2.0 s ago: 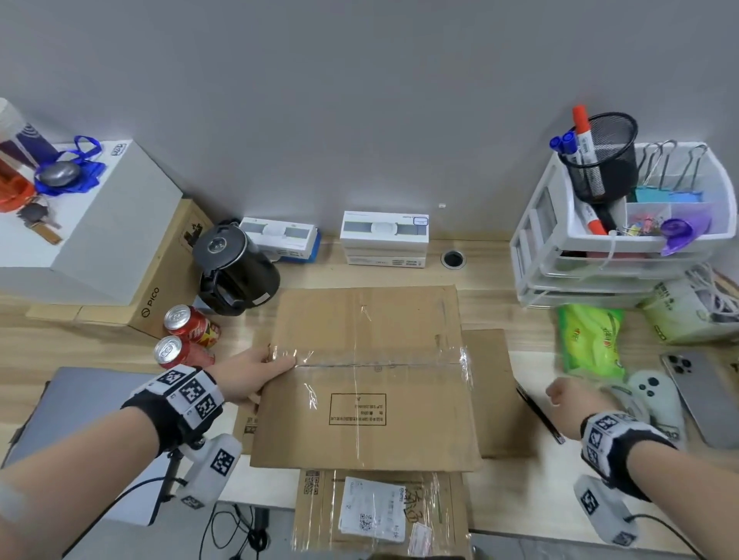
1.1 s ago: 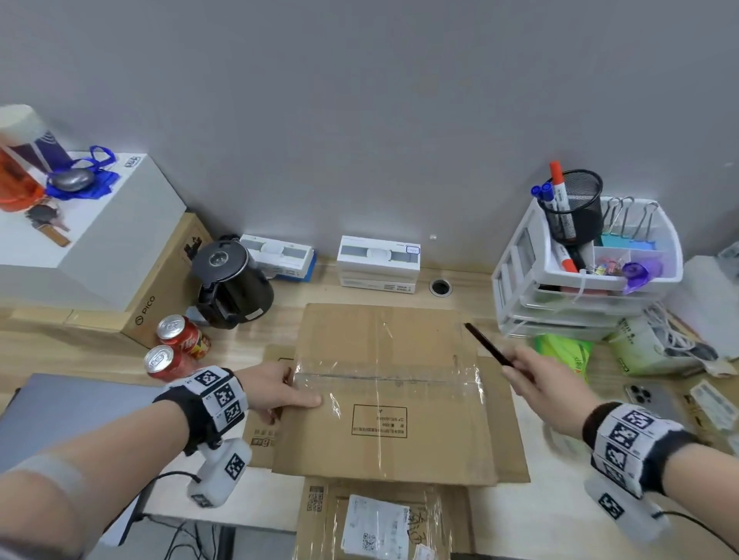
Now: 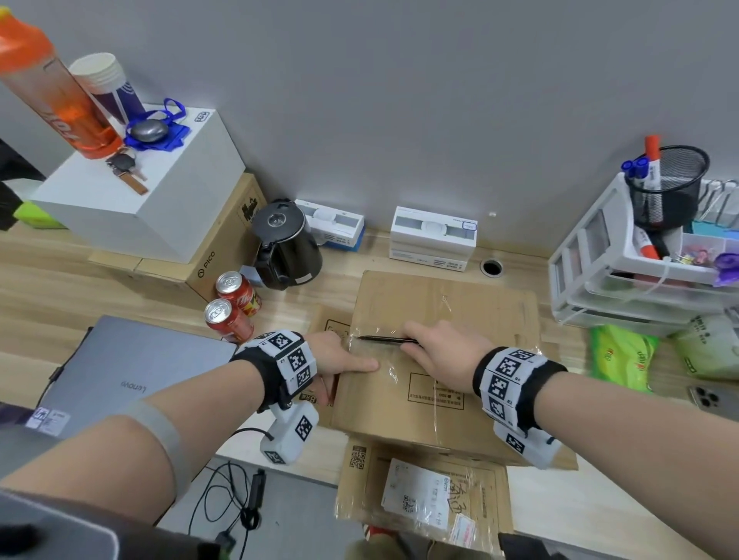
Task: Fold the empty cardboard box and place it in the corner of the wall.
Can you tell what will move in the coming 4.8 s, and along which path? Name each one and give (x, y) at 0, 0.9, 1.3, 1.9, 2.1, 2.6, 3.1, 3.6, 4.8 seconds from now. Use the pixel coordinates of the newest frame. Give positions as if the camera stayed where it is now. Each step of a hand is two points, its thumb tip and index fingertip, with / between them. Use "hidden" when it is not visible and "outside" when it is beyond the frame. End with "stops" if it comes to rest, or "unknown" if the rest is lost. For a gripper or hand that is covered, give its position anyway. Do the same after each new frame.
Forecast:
slim black utility knife: (391, 339) (531, 363) (558, 365) (639, 381) (632, 402) (591, 441) (595, 481) (596, 455) (577, 375)
left hand: (380, 364)/(347, 379) (382, 368)/(337, 382) (381, 367)/(340, 381) (381, 368)/(340, 380) (379, 359)/(351, 356) (435, 351)/(438, 319) (435, 345)/(440, 309) (433, 349)/(440, 307) (439, 351)/(442, 290)
right hand: (403, 342)/(409, 341) (539, 367)/(538, 369) (564, 369)/(566, 371) (647, 394)/(655, 402) (640, 421)/(641, 432) (592, 463)/(589, 467) (595, 434)/(599, 422) (596, 488)/(611, 483) (580, 404)/(573, 416)

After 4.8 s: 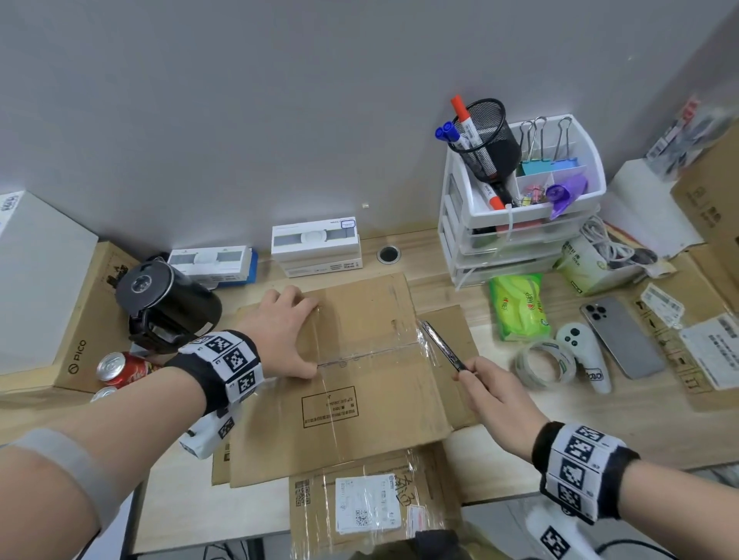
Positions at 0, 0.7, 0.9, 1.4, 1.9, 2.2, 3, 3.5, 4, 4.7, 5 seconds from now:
brown cardboard box: (341, 383) (338, 387) (338, 386) (339, 384) (317, 394) (329, 408) (382, 430) (372, 461) (367, 443) (321, 425) (328, 418)
slim black utility knife: (447, 349) (454, 372) (464, 391) (484, 400) (424, 352) (448, 350) (485, 343) (429, 325) (499, 353) (438, 317) (443, 353)
left hand: (320, 370)/(317, 304) (322, 371)/(319, 304) (324, 372)/(319, 304) (320, 364)/(314, 301) (284, 360)/(251, 328) (271, 389)/(242, 358) (294, 392)/(280, 372) (295, 389)/(259, 392) (290, 387)/(258, 404) (276, 403)/(245, 390) (308, 418)/(297, 328)
right hand: (461, 373)/(459, 387) (474, 392)/(470, 413) (483, 414)/(489, 441) (462, 445)/(486, 444) (389, 410)/(416, 381) (400, 408)/(429, 376) (444, 393)/(463, 364) (412, 385)/(417, 350) (453, 397)/(505, 404) (410, 355)/(428, 352) (457, 368)/(454, 388)

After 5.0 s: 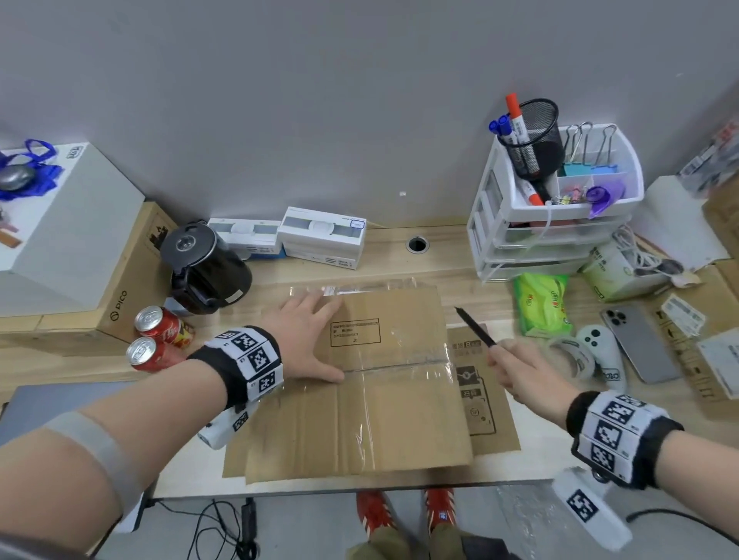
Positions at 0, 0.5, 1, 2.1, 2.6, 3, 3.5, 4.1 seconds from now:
brown cardboard box: (363, 381) (363, 363) (364, 364) (363, 367) (362, 377) (361, 373) (349, 380) (350, 377)
slim black utility knife: (478, 330) (470, 324) (463, 320) (538, 364) (520, 381) (514, 383) (500, 387) (500, 387)
left hand: (346, 377)/(338, 296) (346, 356)/(322, 284) (345, 356)/(322, 285) (344, 359)/(324, 287) (326, 382)/(324, 300) (332, 382)/(325, 306) (313, 362)/(319, 315) (247, 250)/(210, 250)
right hand: (489, 346)/(486, 364) (481, 341)/(477, 361) (474, 336)/(469, 354) (548, 382)/(548, 401) (529, 400)/(527, 410) (462, 375)/(454, 352) (427, 454)/(389, 343) (479, 495)/(473, 485)

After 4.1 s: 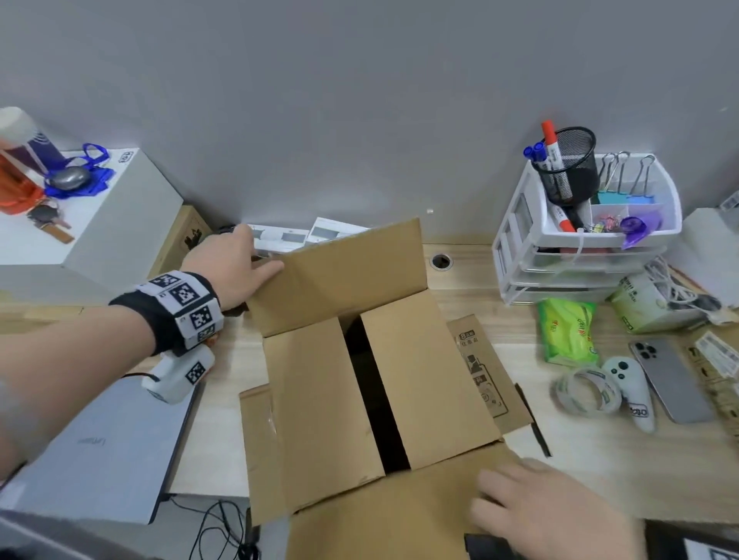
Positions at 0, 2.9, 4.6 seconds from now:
brown cardboard box: (375, 393) (334, 256) hidden
left hand: (281, 259)/(248, 258) (141, 287)/(176, 276) unknown
right hand: (501, 526)/(495, 515) (475, 146)/(502, 140) unknown

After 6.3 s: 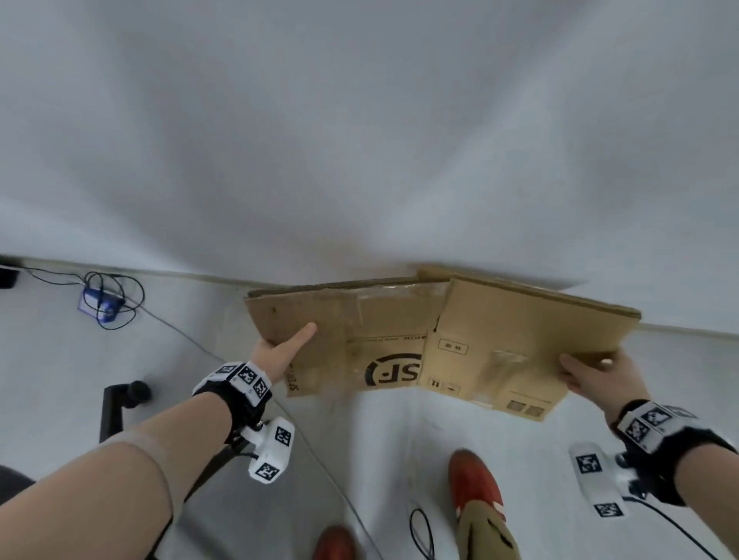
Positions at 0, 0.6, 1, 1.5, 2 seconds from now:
brown cardboard box: (439, 341) (442, 325) (432, 316) (429, 385) (438, 337)
left hand: (314, 326)/(293, 332) (328, 315)/(309, 314) (330, 298)/(307, 301) (321, 323)/(298, 345) (342, 312)/(325, 314)
right hand: (556, 360)/(579, 356) (553, 348)/(573, 343) (538, 325)/(549, 320) (549, 357)/(563, 371) (536, 335)/(551, 332)

